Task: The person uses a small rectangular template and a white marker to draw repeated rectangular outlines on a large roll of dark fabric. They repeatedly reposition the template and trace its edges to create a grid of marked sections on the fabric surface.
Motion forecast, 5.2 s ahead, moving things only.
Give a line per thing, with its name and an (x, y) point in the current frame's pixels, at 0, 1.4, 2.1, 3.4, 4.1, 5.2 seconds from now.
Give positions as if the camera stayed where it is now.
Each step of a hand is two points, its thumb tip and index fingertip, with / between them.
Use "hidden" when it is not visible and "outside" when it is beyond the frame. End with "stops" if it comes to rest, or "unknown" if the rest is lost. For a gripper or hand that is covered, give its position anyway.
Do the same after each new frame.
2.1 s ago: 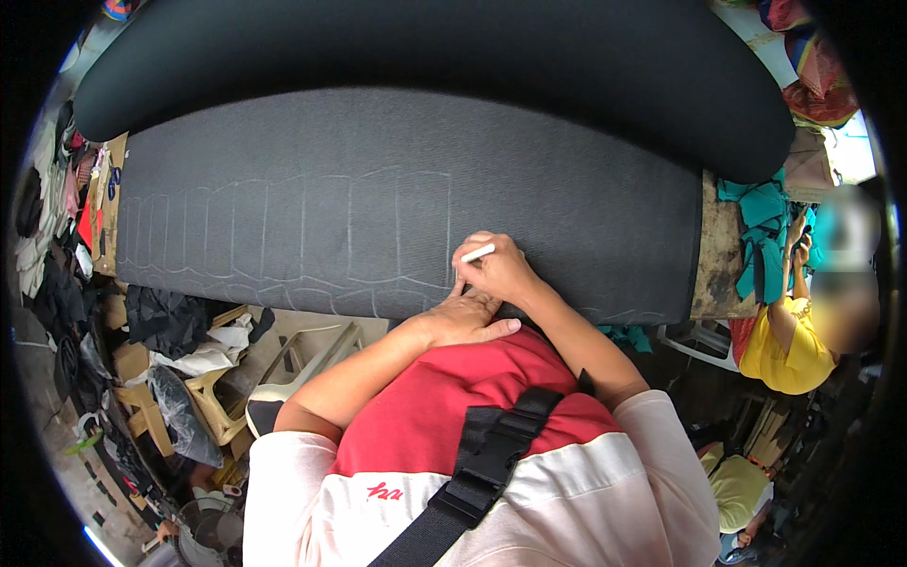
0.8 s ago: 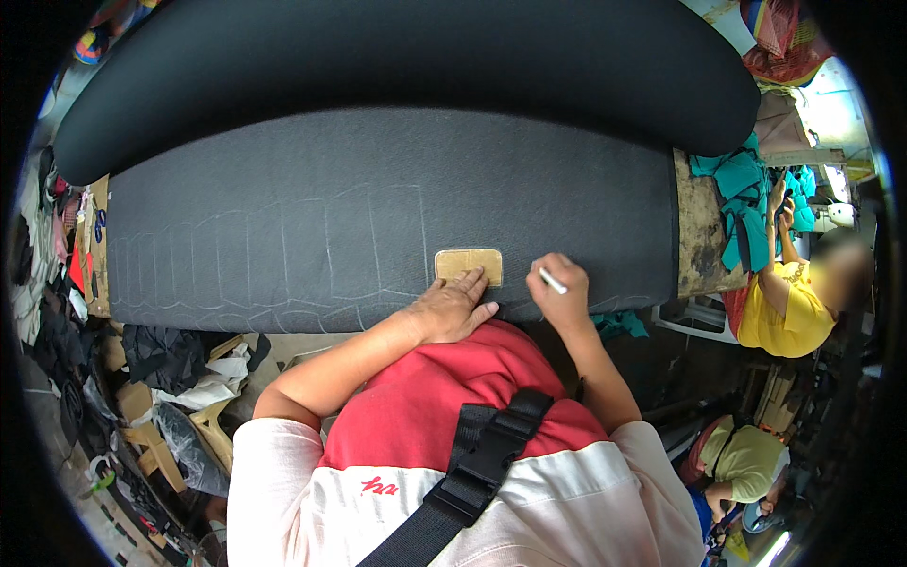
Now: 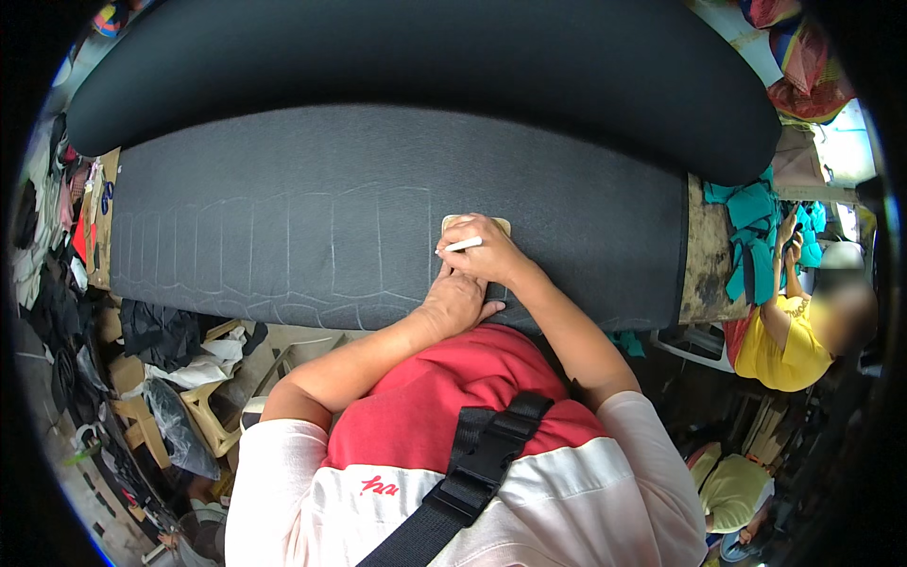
white marking pencil: (462, 245) (453, 234) (455, 197) (328, 206) (143, 231) (127, 197)
left hand: (499, 308)/(483, 261) (451, 204)/(424, 150) (465, 203)/(455, 181) (288, 182)/(301, 171) (135, 222)/(144, 222) (104, 210)/(107, 204)
right hand: (446, 245)/(446, 241) (481, 225)/(482, 182) (468, 189)/(467, 185) (332, 214)/(317, 188) (143, 246)/(143, 231) (120, 182)/(119, 180)

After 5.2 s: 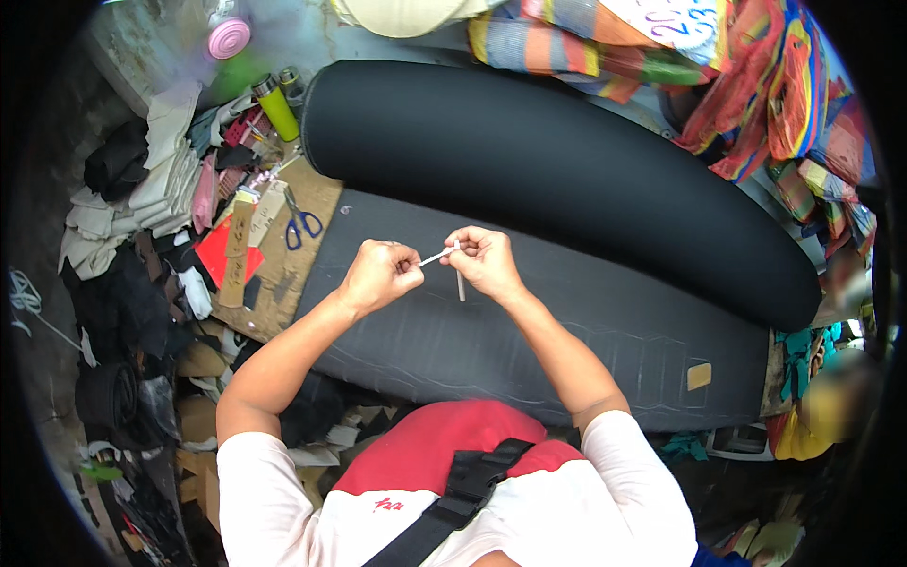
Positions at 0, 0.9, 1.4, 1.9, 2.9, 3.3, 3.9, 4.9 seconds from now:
white marking pencil: (459, 274) (460, 241) (432, 232) (392, 239) (479, 298) (488, 307) (497, 291) (522, 260)
left hand: (414, 270)/(415, 263) (239, 194)/(237, 195) (302, 195)/(303, 190) (382, 229)/(390, 216) (442, 273)/(459, 258) (451, 274)/(469, 270) (462, 255)/(477, 251) (496, 225)/(506, 224)
right hand: (449, 249)/(445, 245) (467, 230)/(475, 213) (416, 231)/(425, 231) (379, 245)/(387, 235) (474, 306)/(483, 294) (485, 315)/(493, 304) (493, 299)/(500, 287) (520, 272)/(524, 261)

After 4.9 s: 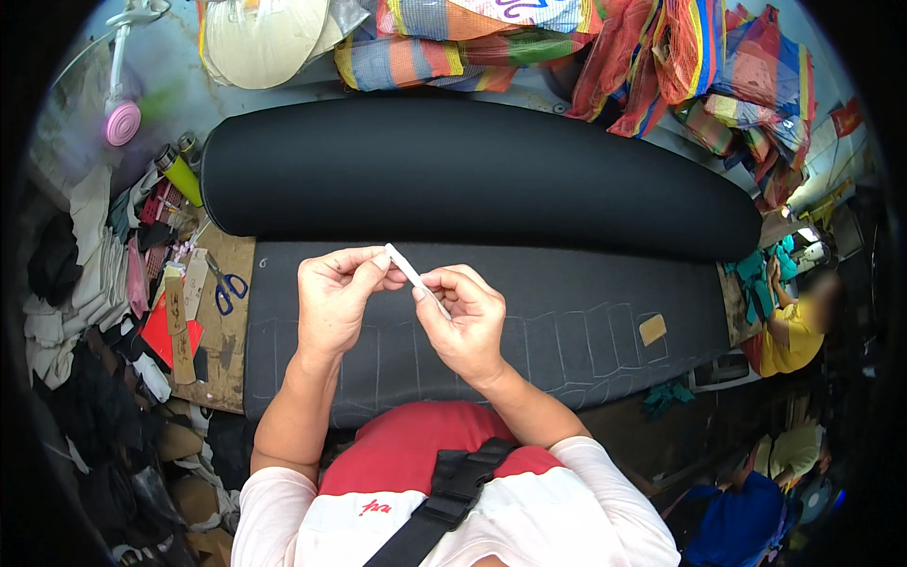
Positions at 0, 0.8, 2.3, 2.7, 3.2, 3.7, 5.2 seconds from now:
white marking pencil: (417, 281) (434, 308) (383, 308) (345, 303) (389, 314) (532, 310) (658, 296)
rectangular cardboard template: (652, 329) (652, 329) (652, 329) (652, 329) (652, 329) (652, 329) (637, 303)
thin white paper strip: hidden hidden (343, 260) (313, 259) hidden hidden hidden
left hand: (382, 254)/(392, 251) (400, 278)/(403, 268) (306, 269)/(308, 262) (275, 266)/(277, 261) (170, 242)/(164, 251) (239, 306)/(225, 292) (642, 339)/(635, 311)
right hand: (419, 291)/(419, 280) (414, 272)/(404, 258) (387, 248)/(380, 256) (361, 236)/(352, 252) (382, 311)/(392, 295) (520, 315)/(534, 310) (655, 289)/(655, 276)

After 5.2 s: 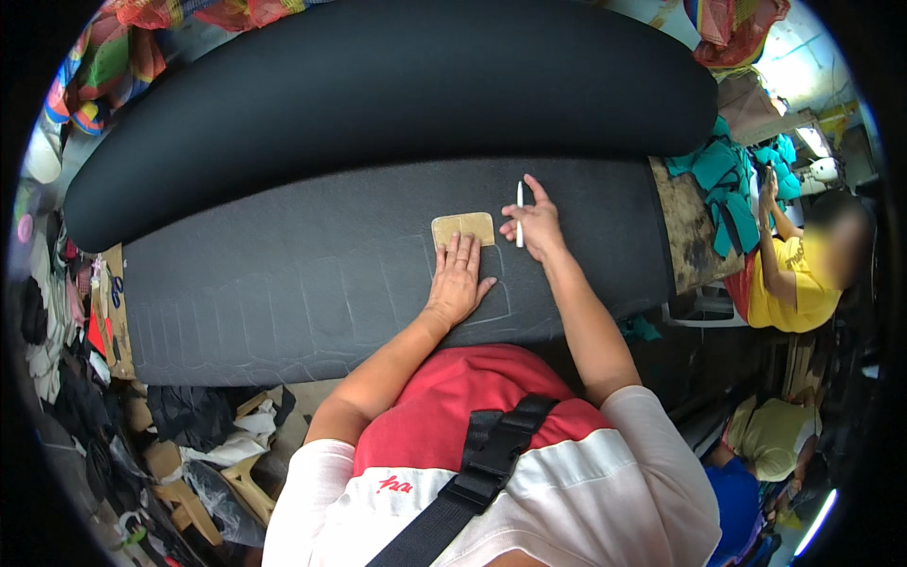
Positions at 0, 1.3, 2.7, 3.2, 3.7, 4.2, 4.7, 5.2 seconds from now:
white marking pencil: (520, 214) (489, 198) (590, 269) (568, 284) (542, 293) (580, 297) (574, 279) (526, 253)
rectangular cardboard template: (462, 230) (463, 229) (547, 257) (541, 297) (529, 303) (538, 298) (530, 259) (518, 267)
left hand: (492, 281)/(475, 239) (495, 273)/(472, 237) (530, 284)/(521, 282) (512, 319)/(515, 296) (508, 318)/(513, 296) (510, 318)/(515, 296) (501, 284)/(507, 263) (501, 281)/(504, 259)
right hand: (509, 205)/(518, 183) (471, 204)/(473, 201) (555, 270)/(561, 258) (552, 279)/(548, 269) (524, 291)/(521, 284) (564, 290)/(564, 287) (550, 280)/(547, 275) (512, 248)/(511, 244)

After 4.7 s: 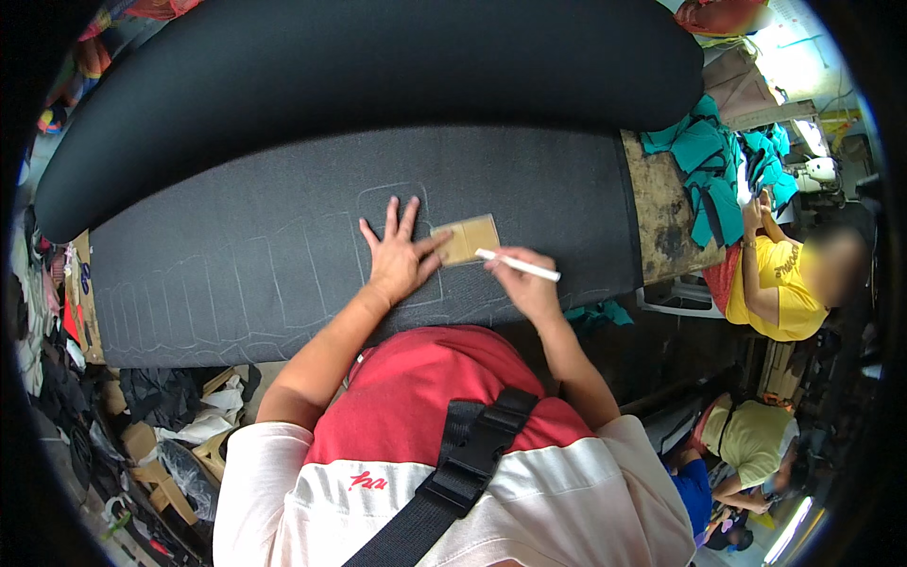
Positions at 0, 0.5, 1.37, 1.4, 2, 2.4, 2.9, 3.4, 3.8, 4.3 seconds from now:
white marking pencil: (519, 264) (467, 232) (506, 196) (497, 190) (502, 203) (543, 229) (571, 263) (533, 271) (578, 309) (606, 289)
rectangular cardboard template: (466, 240) (452, 249) (459, 206) (459, 207) (461, 203) (485, 192) (534, 271) stops
left hand: (440, 265)/(448, 242) (441, 261)/(446, 237) (435, 218)/(439, 198) (435, 218)/(439, 198) (435, 215)/(442, 194) (484, 205)/(479, 211) (512, 301)/(525, 287) (505, 303)/(522, 290) (507, 301)/(523, 291) (508, 290)/(522, 281)
right hand: (490, 264)/(488, 258) (451, 226)/(451, 222) (487, 195)/(486, 194) (477, 187)/(476, 186) (494, 190)/(494, 189) (511, 220)/(521, 202) (554, 267)/(556, 252) (518, 264)/(512, 256) (564, 291)/(562, 286) (589, 277)/(590, 275)

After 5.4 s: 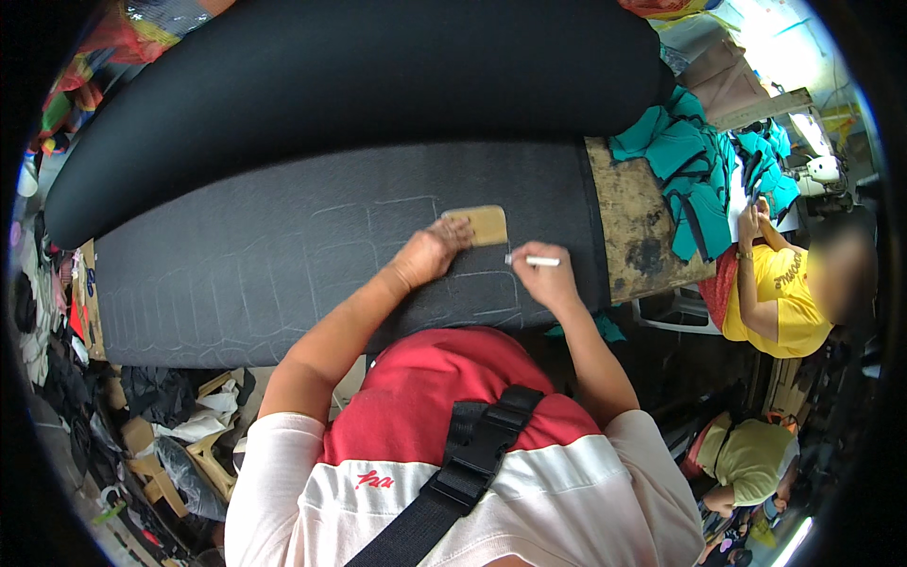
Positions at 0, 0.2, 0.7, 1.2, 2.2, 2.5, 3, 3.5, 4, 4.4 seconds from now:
white marking pencil: (534, 261) (521, 211) (524, 209) (559, 252) (546, 279) (589, 284) (598, 295) (567, 233) (586, 263) (537, 196)
rectangular cardboard template: (475, 227) (472, 216) (471, 214) (508, 205) (533, 269) (540, 286) (538, 250) (533, 248) (533, 216) (518, 216)
left hand: (454, 251)/(467, 242) (449, 238)/(464, 232) (452, 235)/(463, 229) (513, 220)/(505, 224) (507, 313)/(524, 308) (509, 312)/(525, 307) (505, 279)/(525, 274) (504, 273)/(523, 269) (505, 245)/(521, 241) (502, 235)/(518, 234)
right hand: (513, 254)/(516, 254) (498, 203)/(498, 202) (501, 203)/(503, 204) (531, 241)/(545, 229) (533, 275)/(534, 269) (575, 275)/(576, 273) (579, 281)/(579, 277) (554, 227)/(554, 227) (568, 255)/(564, 257) (523, 191)/(523, 191)

